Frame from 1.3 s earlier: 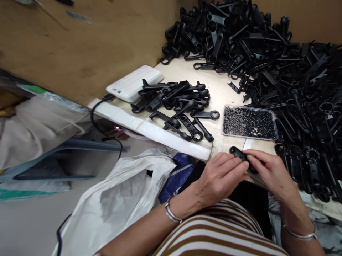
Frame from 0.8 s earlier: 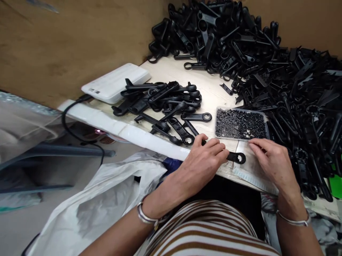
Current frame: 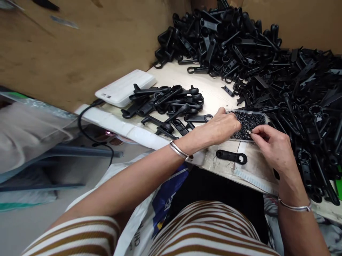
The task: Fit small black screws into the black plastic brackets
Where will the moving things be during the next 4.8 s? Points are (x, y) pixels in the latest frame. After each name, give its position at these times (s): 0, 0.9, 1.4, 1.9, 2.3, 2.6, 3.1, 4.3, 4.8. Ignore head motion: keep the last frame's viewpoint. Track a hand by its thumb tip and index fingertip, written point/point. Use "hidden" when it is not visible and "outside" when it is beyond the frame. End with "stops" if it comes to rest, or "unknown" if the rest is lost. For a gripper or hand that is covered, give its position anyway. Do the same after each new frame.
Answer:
small black screw: (250, 132) (244, 142) (246, 146) (246, 149) (245, 150) (246, 151) (244, 153) (244, 161) (246, 161)
left hand: (230, 127)/(228, 137) (239, 141)/(238, 137) (242, 146)/(240, 142) (247, 151)/(244, 148) (246, 154)/(244, 151) (245, 154)/(246, 155) (241, 155)/(244, 157) (224, 160)/(227, 161) (223, 161)/(226, 163)
right hand: (253, 135)/(251, 134) (244, 145)/(244, 139) (247, 150)/(247, 145) (247, 154)/(250, 150) (244, 154)/(247, 151) (247, 156)/(245, 151) (247, 157)/(242, 154) (247, 164)/(244, 165) (244, 167)/(240, 168)

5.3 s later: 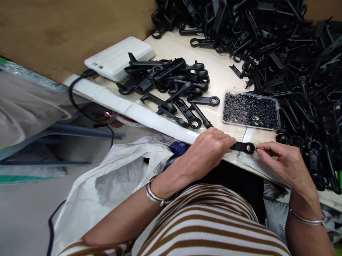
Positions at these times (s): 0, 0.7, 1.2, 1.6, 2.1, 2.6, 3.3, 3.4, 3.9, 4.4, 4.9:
black plastic bracket with ring end: (240, 146) (238, 147) (239, 149) (241, 149) (241, 151) (241, 150) (240, 150) (240, 150) (241, 150) (252, 140) (250, 137)
small black screw: (255, 148) hidden hidden (258, 153) (250, 152) (250, 153) hidden hidden hidden hidden hidden
left hand: (225, 144)/(229, 149) (226, 145)/(230, 148) (226, 146)/(231, 148) (226, 147)/(231, 150) (229, 149)/(232, 151) (229, 148)/(232, 151) (230, 149)/(233, 152) (229, 149)/(232, 152) (232, 150)/(234, 153) (247, 152)/(248, 149) (237, 143)/(243, 142)
right hand: (258, 151)/(256, 153) (251, 153)/(245, 156) (251, 157)/(255, 168) (262, 155)/(259, 157) (252, 159)/(249, 159) (254, 158)/(251, 159) (252, 156)/(248, 157) (250, 156)/(246, 158) (252, 153)/(248, 153) (266, 155)/(264, 154) (261, 155)/(258, 151)

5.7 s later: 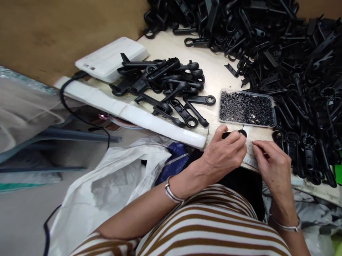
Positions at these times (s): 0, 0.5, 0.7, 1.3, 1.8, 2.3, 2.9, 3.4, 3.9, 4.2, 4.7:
black plastic bracket with ring end: (232, 135) (232, 136) (232, 136) (232, 136) (232, 136) (232, 136) (232, 136) (232, 136) (232, 136) (233, 135) (240, 145)
left hand: (243, 146)/(241, 148) (248, 157)/(251, 160) (248, 163)/(253, 166) (252, 153)/(254, 151) (254, 159)/(261, 141) (256, 164)/(255, 143) (256, 162)/(254, 145) (254, 161)/(251, 147) (254, 162)/(253, 150) (233, 151)/(243, 145) (236, 149)/(235, 152)
right hand: (255, 146)/(250, 145) (249, 159)/(244, 162) (252, 163)/(247, 168) (257, 163)/(257, 160) (256, 163)/(258, 161) (253, 163)/(255, 163) (252, 161)/(250, 163) (253, 164)/(249, 164) (253, 160)/(250, 165) (254, 158)/(251, 161) (259, 155)/(256, 159)

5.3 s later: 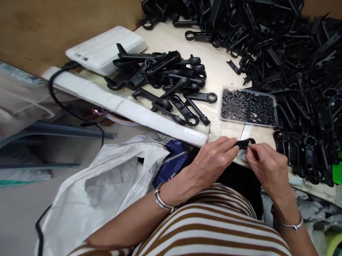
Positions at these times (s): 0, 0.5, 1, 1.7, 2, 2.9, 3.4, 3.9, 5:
black plastic bracket with ring end: (241, 144) (241, 144) (240, 143) (242, 144) (248, 145) (299, 152) (301, 149) (303, 147) (311, 149)
black plastic bracket with ring end: (198, 111) (198, 111) (198, 111) (198, 111) (198, 111) (198, 111) (200, 118) (224, 112) (245, 139)
left hand: (236, 149)/(237, 153) (234, 150)/(236, 153) (235, 149)/(235, 154) (233, 150)/(238, 154) (239, 154)/(242, 157) (243, 159)/(250, 156) (195, 113)/(204, 116) (225, 114)/(233, 107) (239, 142)/(247, 138)
right hand: (250, 149)/(247, 152) (250, 146)/(247, 151) (250, 145)/(249, 154) (258, 145)/(257, 141) (251, 148)/(257, 136) (309, 152)/(312, 131) unknown

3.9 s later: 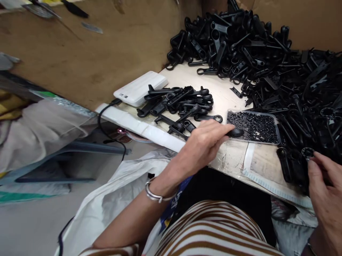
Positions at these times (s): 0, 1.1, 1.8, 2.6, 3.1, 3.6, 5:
black plastic bracket with ring end: (307, 165) (315, 167) stops
black plastic bracket with ring end: (229, 133) (250, 157) (252, 161) (250, 161) (247, 163) stops
left hand: (229, 136)/(236, 130) (243, 160)/(250, 156) (251, 165)/(255, 160) (245, 163)/(252, 159) (241, 153)/(244, 154) (238, 127)/(238, 136) (258, 135)/(252, 130)
right hand: (310, 166)/(318, 152) (261, 158)/(257, 148) (257, 162)/(254, 150) (257, 167)/(252, 153) (264, 138)/(259, 136) (260, 133)/(258, 137) (256, 135)/(257, 132)

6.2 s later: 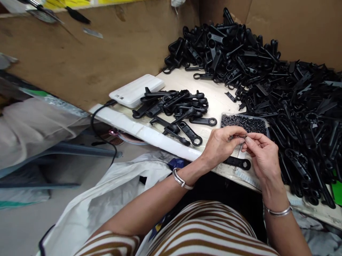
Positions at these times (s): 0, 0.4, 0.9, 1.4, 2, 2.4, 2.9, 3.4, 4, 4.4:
small black screw: (245, 138) (247, 143) (247, 146) (245, 150) (246, 153) (246, 153) (246, 155) (246, 155) (249, 156) (253, 166)
left hand: (242, 139)/(247, 136) (246, 144)/(246, 140) (246, 148)/(246, 144) (241, 149)/(247, 149) (242, 153)/(248, 153) (242, 152)/(248, 151) (243, 152)/(249, 152) (243, 154)/(247, 155) (240, 156)/(245, 151) (233, 165)/(235, 166)
right hand: (245, 138)/(246, 136) (248, 146)/(249, 142) (247, 150)/(248, 145) (246, 153)/(245, 149) (246, 155)/(246, 152) (246, 157)/(248, 153) (246, 157)/(246, 154) (247, 157)/(244, 157) (250, 157)/(249, 158) (253, 167)/(252, 169)

